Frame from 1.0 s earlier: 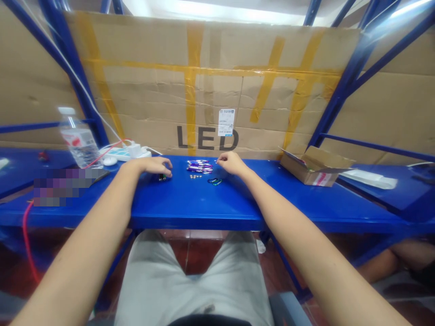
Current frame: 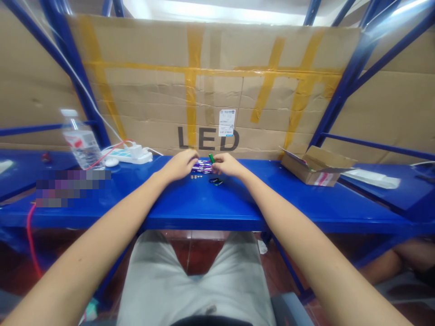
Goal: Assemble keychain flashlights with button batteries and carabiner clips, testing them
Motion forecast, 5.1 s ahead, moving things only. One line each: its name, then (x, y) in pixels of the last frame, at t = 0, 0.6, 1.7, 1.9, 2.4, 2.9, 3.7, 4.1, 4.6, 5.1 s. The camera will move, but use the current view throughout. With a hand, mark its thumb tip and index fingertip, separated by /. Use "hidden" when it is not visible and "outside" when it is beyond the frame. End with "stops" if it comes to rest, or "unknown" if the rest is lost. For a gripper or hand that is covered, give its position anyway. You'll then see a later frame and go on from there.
green keychain flashlight: (212, 159) (211, 171) (211, 172) (211, 170) (211, 167) (211, 166) (211, 164) (211, 168) stops
left hand: (198, 161)/(200, 159) (190, 179)/(194, 176) (184, 177)/(188, 179) (193, 171)/(197, 169) (208, 169)/(211, 168) (207, 170)/(212, 168) (205, 170)/(211, 168) (191, 173)/(194, 174) (189, 178)/(191, 178) (186, 178)/(191, 177)
right hand: (213, 167)/(211, 168) (214, 175)/(209, 173) (216, 175)/(210, 174) (215, 174)/(210, 173) (215, 173)/(206, 172) (214, 172)/(208, 171) (212, 171)/(209, 169) (209, 176)/(207, 171) stops

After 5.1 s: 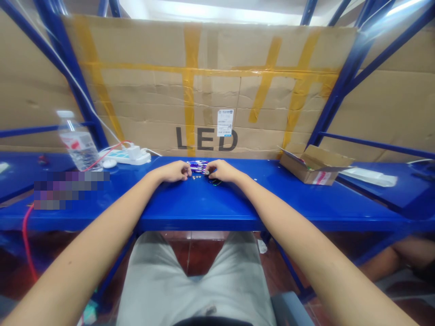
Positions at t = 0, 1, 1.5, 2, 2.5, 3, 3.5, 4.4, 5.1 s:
green keychain flashlight: (207, 170) (206, 170) (207, 169) (207, 169) (207, 169) (207, 170) (207, 170) (206, 168) (198, 163)
left hand: (184, 179)/(190, 177) (187, 173)/(191, 173) (204, 171)/(209, 166) (204, 172)/(209, 168) (204, 174)/(207, 174) (192, 169)/(196, 170) (191, 178)/(193, 178) (205, 168)/(206, 170) (198, 156)/(199, 157)
right hand: (210, 177)/(206, 175) (205, 177)/(204, 174) (209, 176)/(203, 174) (210, 176)/(202, 173) (208, 176)/(202, 173) (207, 176)/(206, 174) (206, 176)/(207, 173) (207, 176)/(204, 174) (223, 161)/(219, 160)

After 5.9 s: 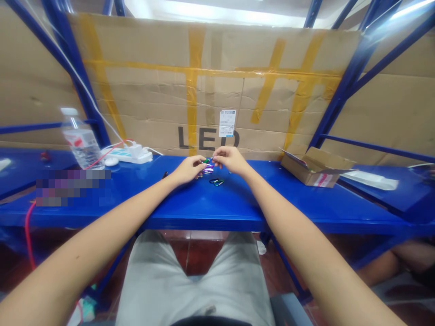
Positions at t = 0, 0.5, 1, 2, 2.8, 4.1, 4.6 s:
green keychain flashlight: (207, 161) (208, 162) (208, 165) (211, 168) (201, 163) (204, 170) (205, 171)
green carabiner clip: (219, 183) (219, 183) (219, 183) (219, 183) (219, 180) (210, 175) (210, 176)
left hand: (208, 165)/(208, 164) (207, 163)/(208, 167) (207, 167)/(206, 171) (208, 169)/(210, 171) (202, 161)/(203, 165) (205, 171)/(208, 171) (204, 172)/(209, 173)
right hand: (213, 159)/(214, 159) (213, 162)/(211, 166) (216, 167)/(215, 172) (215, 169)/(219, 168) (222, 182)/(222, 183) (215, 172)/(210, 174) (213, 171)/(209, 173)

